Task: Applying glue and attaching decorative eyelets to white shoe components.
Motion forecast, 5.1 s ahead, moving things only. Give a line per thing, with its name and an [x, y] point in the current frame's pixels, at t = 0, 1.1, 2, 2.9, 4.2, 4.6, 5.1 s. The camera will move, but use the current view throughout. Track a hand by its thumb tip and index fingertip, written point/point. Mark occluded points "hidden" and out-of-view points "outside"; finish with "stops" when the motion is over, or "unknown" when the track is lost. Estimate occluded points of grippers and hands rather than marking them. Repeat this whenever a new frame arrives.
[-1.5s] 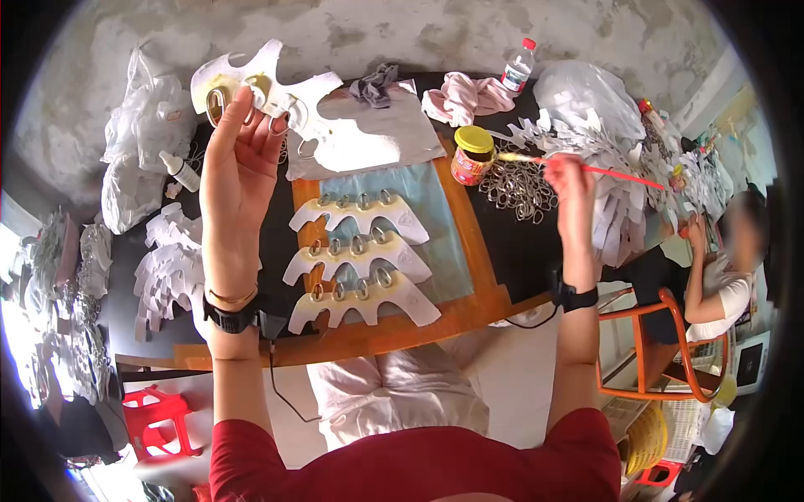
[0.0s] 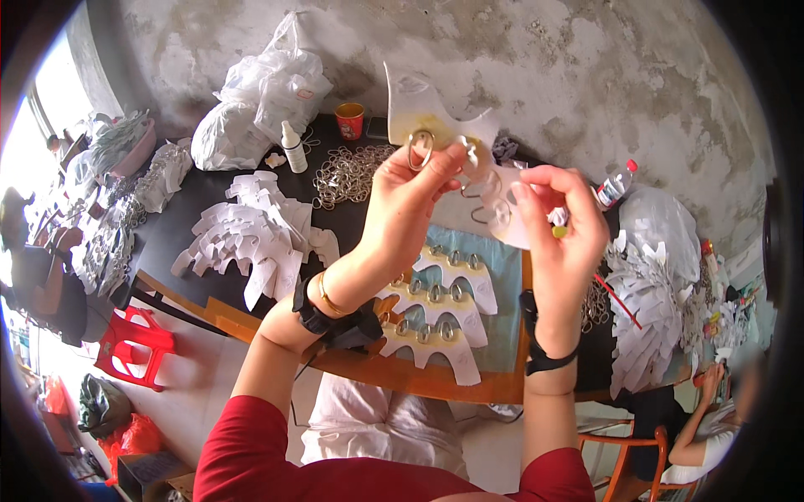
white shoe piece with metal rings: [465, 151] [452, 148] [429, 151] [474, 171] [472, 170] [463, 177] [472, 173]
left hand: [447, 156]/[444, 154] [463, 174]/[463, 172] [443, 167]/[459, 173] [454, 168]/[458, 171] [474, 182]/[479, 172] [457, 170]/[462, 167] [471, 186]/[473, 170]
right hand: [519, 188]/[533, 181] [483, 178]/[489, 184] [469, 190]/[498, 136] [491, 185]/[526, 132] [496, 183]/[507, 177] [500, 181]/[539, 129] [483, 185]/[519, 128]

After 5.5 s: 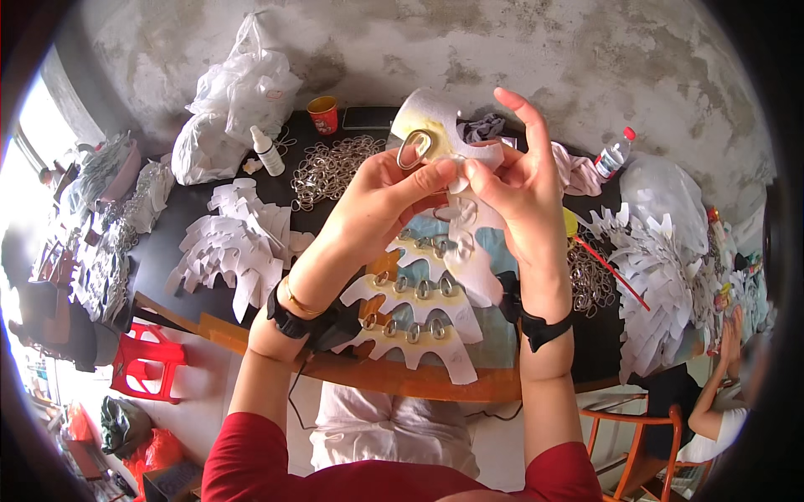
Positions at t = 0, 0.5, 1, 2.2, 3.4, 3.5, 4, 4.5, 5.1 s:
white shoe piece with metal rings: [460, 182] [455, 192] [460, 201] [473, 217] [458, 178] [463, 172] [411, 158] [461, 165] [457, 174]
left hand: [448, 171]/[457, 160] [463, 200]/[459, 154] [438, 156]/[442, 158] [439, 172]/[439, 164] [411, 142]/[427, 149] [409, 139]/[426, 142] [344, 123]/[368, 113] [416, 144]/[433, 149] [449, 164]/[458, 163]
right hand: [475, 173]/[499, 99] [469, 167]/[505, 88] [499, 157]/[521, 89] [475, 152]/[472, 175] [499, 138]/[475, 140] [519, 137]/[495, 127] [357, 432]/[369, 404] [485, 194]/[496, 177] [467, 171]/[479, 165]

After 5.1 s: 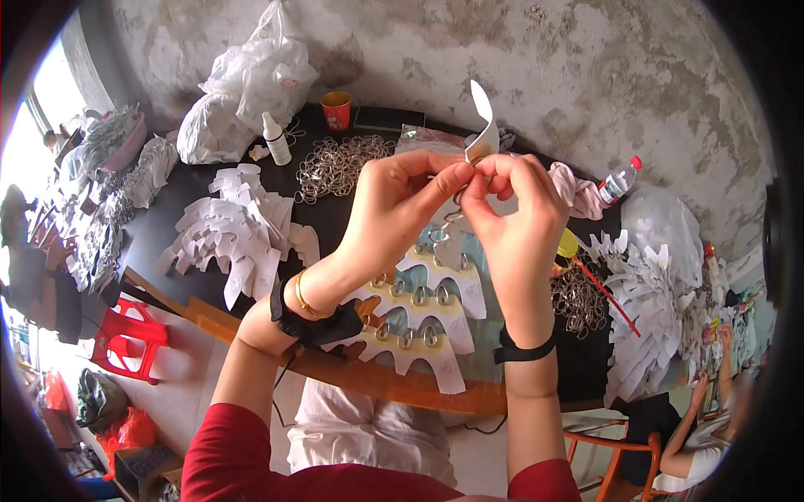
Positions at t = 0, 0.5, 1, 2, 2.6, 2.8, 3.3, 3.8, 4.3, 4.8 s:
white shoe piece with metal rings: [467, 182] [461, 197] [469, 196] [453, 214] [451, 216] [452, 208] [454, 164] [467, 169] stops
left hand: [461, 171]/[469, 171] [450, 154]/[456, 161] [463, 172]/[466, 170] [455, 191]/[458, 178] [454, 189]/[450, 181] [454, 183]/[449, 174] [443, 179]/[447, 170] [450, 166]/[444, 172] [445, 157]/[440, 168] [452, 168]/[444, 169]
right hand: [478, 180]/[491, 176] [498, 174]/[505, 165] [487, 179]/[499, 176] [482, 175]/[491, 173] [476, 176]/[486, 164] [475, 174]/[482, 160] [472, 170]/[477, 177] [495, 163]/[504, 160] [460, 178]/[473, 169] [473, 174]/[479, 174]

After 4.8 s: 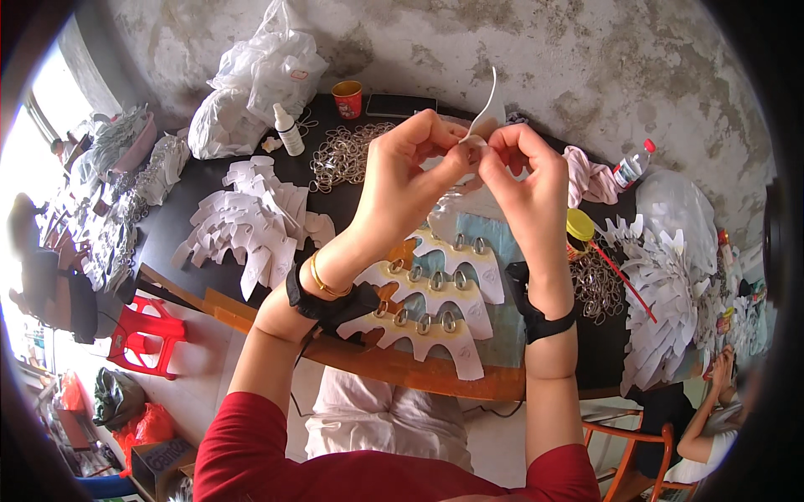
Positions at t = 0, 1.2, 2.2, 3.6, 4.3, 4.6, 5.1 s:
white shoe piece with metal rings: [475, 144] [478, 165] [479, 179] [457, 116] [454, 110] [468, 117] [455, 118]
left hand: [462, 149]/[454, 151] [463, 148]/[458, 138] [466, 162]/[457, 150] [457, 135]/[454, 141] [459, 133]/[448, 147] [461, 144]/[443, 150] [457, 140]/[447, 137]
right hand: [483, 155]/[490, 154] [481, 154]/[516, 80] [490, 161]/[511, 81] [471, 153]/[486, 149] [469, 152]/[479, 147] [480, 155]/[486, 154] [479, 148]/[492, 146]

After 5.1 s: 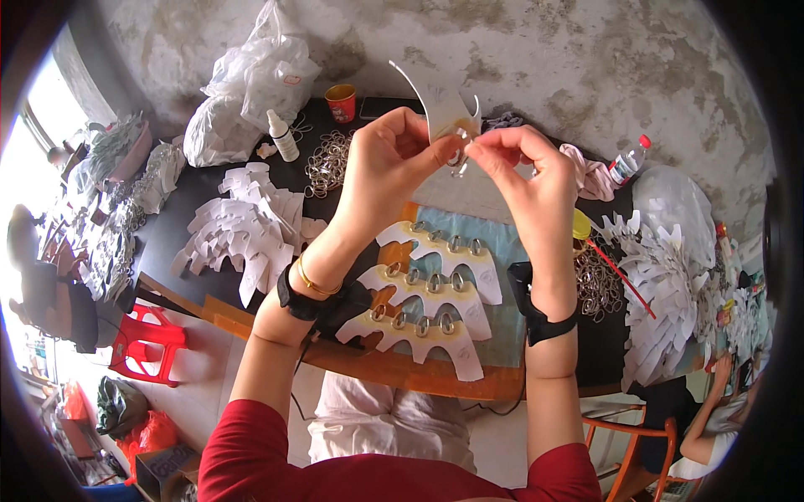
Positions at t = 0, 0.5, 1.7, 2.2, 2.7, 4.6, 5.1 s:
white shoe piece with metal rings: [450, 122] [451, 123] [459, 132] [475, 148] [471, 171] [465, 167] [466, 159]
left hand: [453, 143]/[442, 141] [459, 141]/[446, 145] [457, 156]/[445, 143] [458, 152]/[447, 149] [452, 140]/[459, 145] [450, 133]/[449, 142] [461, 146]/[455, 139]
right hand: [474, 151]/[488, 148] [473, 158]/[481, 160] [470, 159]/[481, 162] [471, 161]/[474, 156] [461, 160]/[448, 154] [472, 149]/[486, 147] [476, 156]/[485, 154]

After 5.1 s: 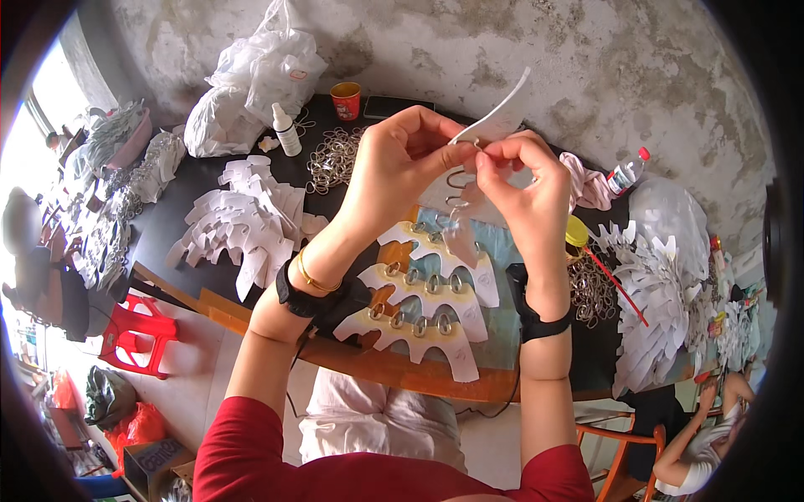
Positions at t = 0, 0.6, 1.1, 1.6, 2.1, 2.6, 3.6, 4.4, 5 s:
white shoe piece with metal rings: [474, 163] [470, 153] [482, 188] [479, 170] [475, 181] [462, 181] [471, 189] [484, 170] [482, 181]
left hand: [469, 150]/[464, 143] [470, 148]/[463, 137] [461, 147]/[474, 146] [462, 142]/[459, 127] [474, 154]/[469, 147] [464, 141]/[458, 142] [477, 158]/[469, 147] [468, 156]/[467, 148] [467, 151]/[464, 135]
right hand: [483, 161]/[492, 159] [481, 148]/[498, 154] [487, 162]/[465, 150] [507, 155]/[515, 133] [493, 154]/[498, 152] [482, 155]/[492, 148] [493, 161]/[501, 154] [487, 158]/[527, 86] [484, 158]/[513, 88]

